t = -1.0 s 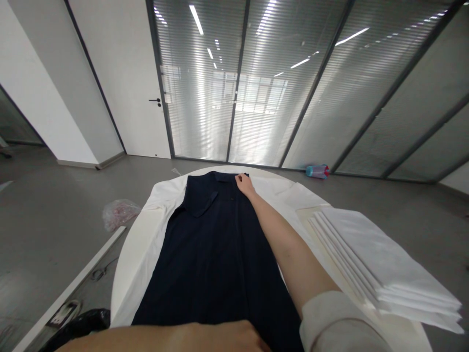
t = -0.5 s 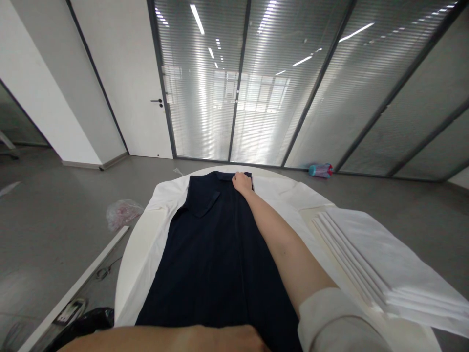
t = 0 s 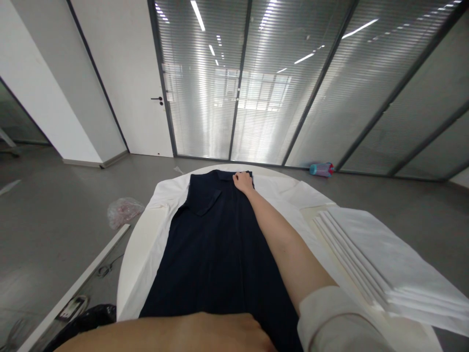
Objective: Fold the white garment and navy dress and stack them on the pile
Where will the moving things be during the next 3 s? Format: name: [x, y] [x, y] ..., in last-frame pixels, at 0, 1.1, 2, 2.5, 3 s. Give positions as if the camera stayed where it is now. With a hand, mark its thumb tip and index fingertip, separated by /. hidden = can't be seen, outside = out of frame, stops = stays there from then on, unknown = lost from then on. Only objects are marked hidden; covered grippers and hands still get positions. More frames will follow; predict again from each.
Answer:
right hand: [234, 175]/[235, 178] [230, 181]/[231, 179] outside outside outside

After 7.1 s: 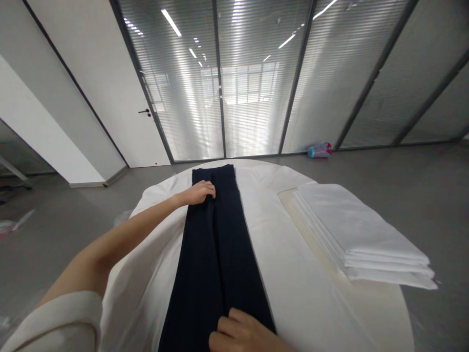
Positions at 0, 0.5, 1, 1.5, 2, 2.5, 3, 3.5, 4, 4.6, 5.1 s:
navy dress: [217, 249] [216, 254] [215, 255] [216, 250] [216, 249] [215, 267] [214, 277] [212, 279] [209, 279] [211, 277] [214, 270]
left hand: [203, 193]/[213, 199] [209, 198]/[212, 204] [229, 208]/[234, 198] [223, 182]/[223, 176] [221, 180]/[221, 176] [247, 226]/[245, 207] [243, 221]/[244, 209] outside/[200, 348] outside outside outside/[206, 323]
right hand: outside outside outside outside/[182, 341] outside outside outside outside outside [288, 349]/[254, 334] [274, 310]/[245, 303]

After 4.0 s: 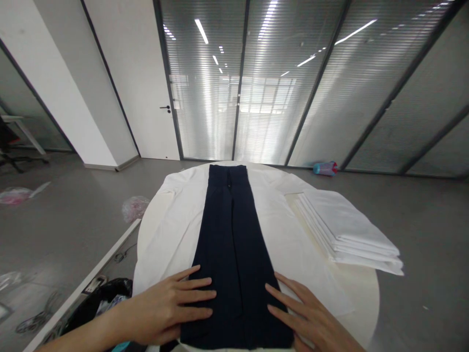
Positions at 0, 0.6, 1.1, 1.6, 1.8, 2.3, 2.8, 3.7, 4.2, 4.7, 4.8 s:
navy dress: [232, 241] [232, 241] [233, 239] [232, 240] [232, 212] stops
left hand: [175, 322]/[217, 318] [184, 305]/[219, 284] [191, 292]/[227, 271] [198, 265]/[218, 258] [206, 225]/[208, 237] [208, 232]/[206, 219] [206, 237]/[205, 233] [206, 238]/[205, 236] [206, 238]/[205, 236] [206, 227]/[206, 228] [211, 220]/[214, 221]
right hand: [300, 326]/[266, 308] [286, 297]/[262, 283] [277, 273]/[255, 265] [269, 259]/[258, 259] [265, 232]/[268, 247] [262, 233]/[261, 224] [263, 238]/[261, 231] [265, 242]/[262, 239] [265, 242]/[262, 240] [262, 231]/[262, 232] [253, 224]/[251, 222]

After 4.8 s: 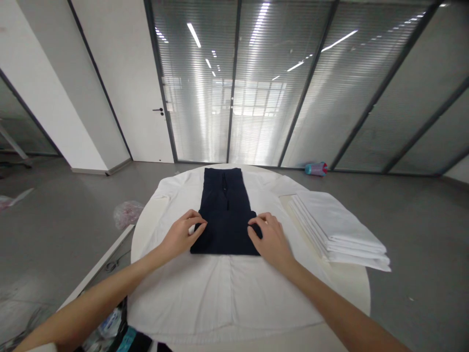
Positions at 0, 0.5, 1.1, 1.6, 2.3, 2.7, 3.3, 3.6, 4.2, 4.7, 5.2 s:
left hand: [207, 225]/[210, 225] [222, 236]/[221, 216] [211, 172]/[209, 172] [215, 167]/[213, 168] [210, 179]/[210, 177] [212, 194]/[211, 188] [213, 196]/[212, 187] [211, 194]/[209, 187] [223, 189]/[218, 183] [211, 185]/[209, 177] [202, 206]/[210, 197]
right hand: [250, 227]/[247, 225] [235, 233]/[236, 216] [235, 187]/[232, 186] [234, 182]/[235, 175] [242, 179]/[245, 175] [242, 195]/[248, 189] [243, 197]/[248, 188] [245, 196]/[248, 188] [232, 186]/[237, 183] [238, 184]/[242, 178] [253, 199]/[250, 194]

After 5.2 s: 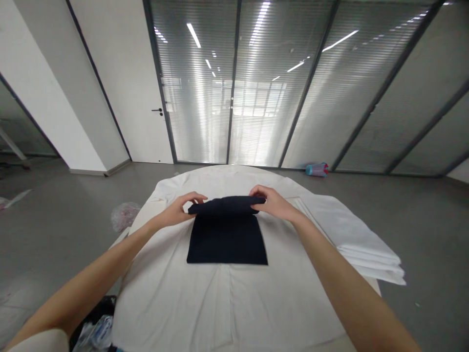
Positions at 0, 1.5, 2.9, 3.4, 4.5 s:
navy dress: [227, 229] [227, 247] [227, 239] [232, 236] [351, 225]
left hand: [199, 213]/[207, 202] [220, 224]/[221, 207] [204, 226]/[201, 215] [201, 227]/[201, 196] [334, 191]/[333, 194]
right hand: [254, 205]/[251, 199] [224, 220]/[222, 209] [241, 222]/[250, 217] [261, 229]/[261, 209] [387, 224]/[380, 218]

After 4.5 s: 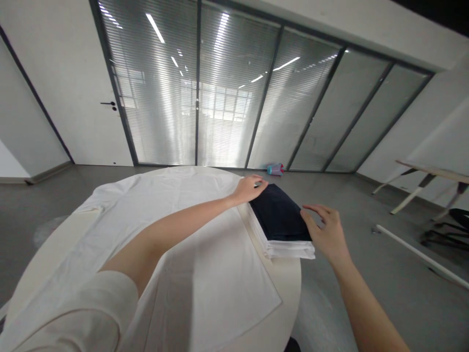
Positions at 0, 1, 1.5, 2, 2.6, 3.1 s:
left hand: [268, 185]/[269, 188] [256, 199]/[246, 191] [261, 198]/[248, 194] [239, 204]/[234, 194] [141, 192]/[137, 187] [140, 191]/[135, 186]
right hand: [301, 210]/[299, 205] [265, 180]/[268, 185] [272, 188]/[277, 192] unknown

